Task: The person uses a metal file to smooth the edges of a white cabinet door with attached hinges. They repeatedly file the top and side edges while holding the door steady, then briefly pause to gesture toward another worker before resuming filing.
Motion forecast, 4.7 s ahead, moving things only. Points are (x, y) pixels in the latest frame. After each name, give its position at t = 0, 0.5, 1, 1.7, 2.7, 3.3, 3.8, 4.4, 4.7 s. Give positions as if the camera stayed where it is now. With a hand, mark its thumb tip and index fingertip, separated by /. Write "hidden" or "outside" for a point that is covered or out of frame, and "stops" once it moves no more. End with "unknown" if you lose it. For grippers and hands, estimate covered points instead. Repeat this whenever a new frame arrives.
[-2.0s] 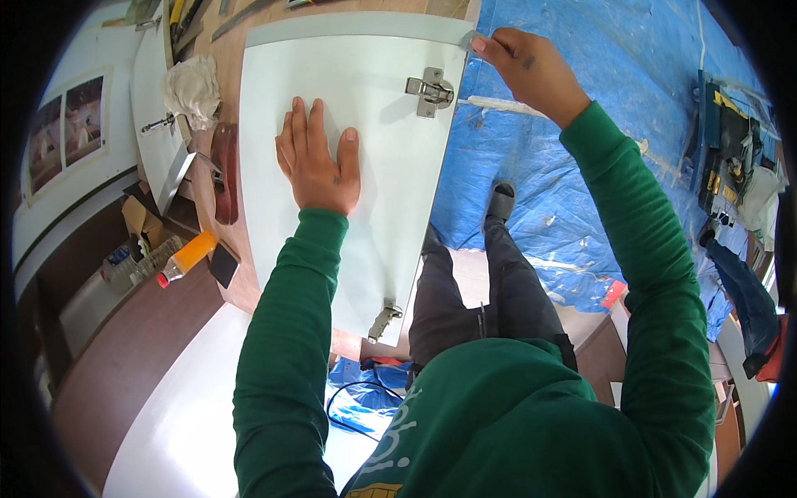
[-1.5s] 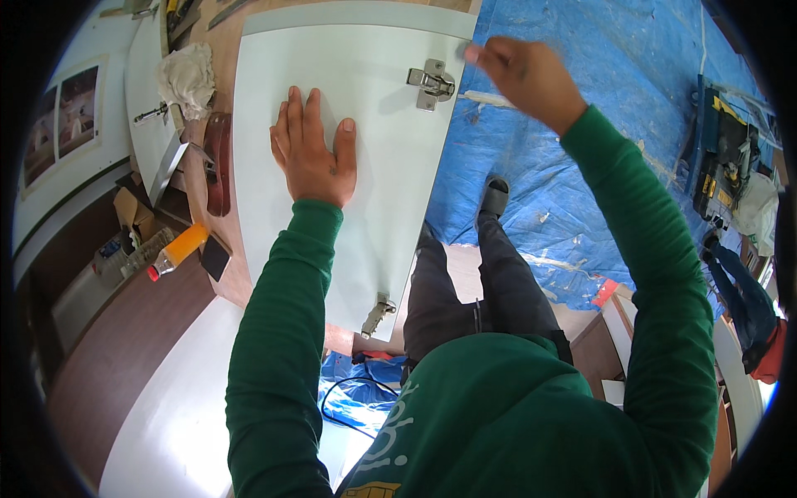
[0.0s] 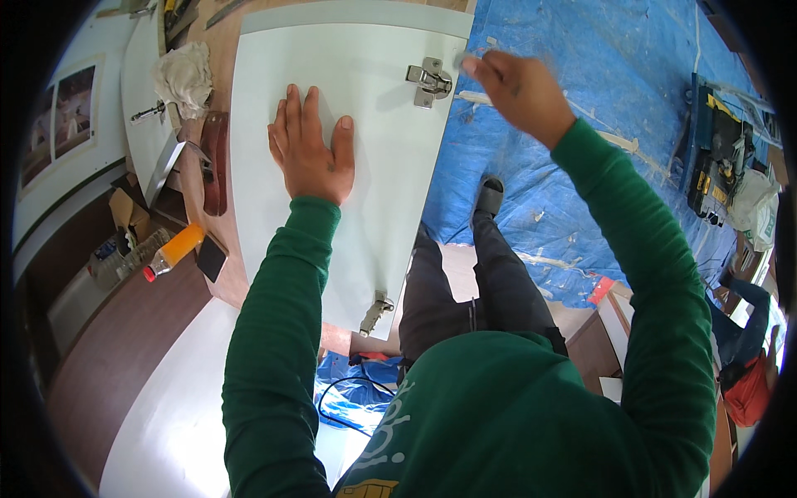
long flat metal file: (462, 61) (461, 83) (450, 107) (474, 177) (591, 322) (575, 248) (566, 253) (624, 263) (611, 162)
left hand: (345, 121)/(313, 91) (346, 120)/(313, 90) (347, 121)/(313, 89) (347, 120)/(315, 90) (460, 183)/(440, 125) (438, 325)/(433, 323) (428, 335)/(427, 330) (428, 311)/(399, 288) (429, 308)/(397, 288)
right hand: (464, 64)/(492, 83) (464, 81)/(491, 99) (450, 118)/(479, 129) (455, 94)/(472, 89) (567, 286)/(571, 293) (565, 266)/(564, 261) (564, 279)/(564, 277) (605, 262)/(613, 280) (590, 154)/(594, 158)

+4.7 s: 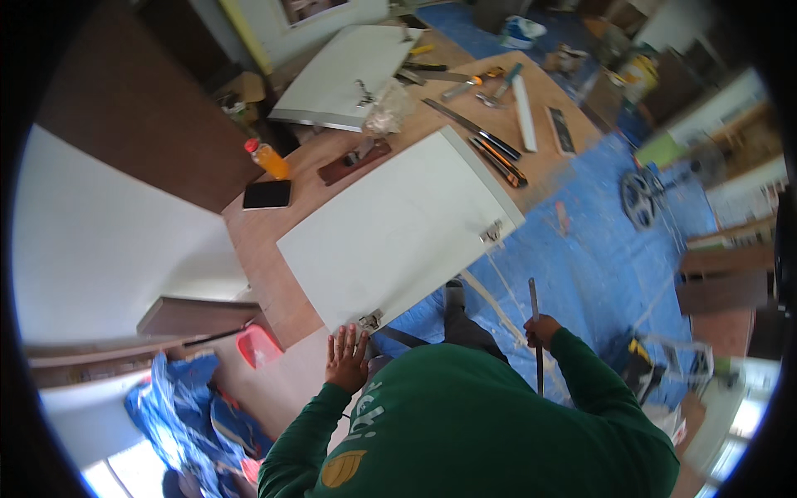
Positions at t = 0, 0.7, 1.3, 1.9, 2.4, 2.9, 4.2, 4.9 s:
long flat metal file: (537, 336) (561, 291) (594, 186) (464, 100) (448, 104) (451, 107) (489, 117) (489, 117)
left hand: (366, 363)/(362, 331) (395, 347)/(362, 330) (392, 343)/(369, 321) (436, 319)/(399, 312) (429, 320)/(398, 307) (411, 323)/(376, 321) (332, 355)/(341, 349) (353, 346)/(365, 339)
right hand: (526, 326)/(527, 331) (563, 303)/(569, 299) (599, 203)/(595, 201) (477, 113)/(468, 108) (470, 110)/(457, 101) (476, 111)/(467, 106) (494, 147)/(481, 135) (496, 148)/(488, 143)

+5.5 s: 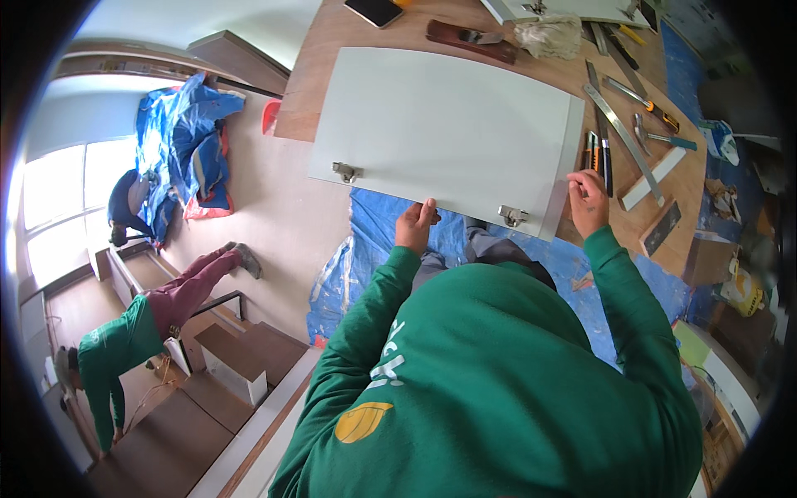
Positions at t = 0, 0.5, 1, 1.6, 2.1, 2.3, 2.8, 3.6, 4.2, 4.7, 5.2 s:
black-faced wooden sanding block: (660, 228) (660, 228) (660, 228) (660, 228) (660, 228) (660, 228) (659, 226) (610, 268) (481, 349) (363, 358) (245, 323)
left hand: (427, 200)/(431, 212) (355, 180)/(365, 189) (309, 173)/(317, 175) (304, 162)/(312, 163) (356, 183)/(326, 178) (407, 209)/(377, 180) (461, 248)/(473, 218) (326, 251)/(329, 244) (290, 198)/(291, 202) (272, 180)/(274, 186) (379, 120)/(396, 111)
right hand: (574, 183)/(571, 178) (581, 185)/(578, 180) (590, 194)/(587, 188) (582, 205)/(580, 202) (565, 227)/(575, 242) (608, 223)/(614, 226) (657, 210)/(675, 221) (677, 275)/(682, 274) (535, 386)/(522, 317) (374, 363)/(416, 367) (270, 349)/(277, 319)

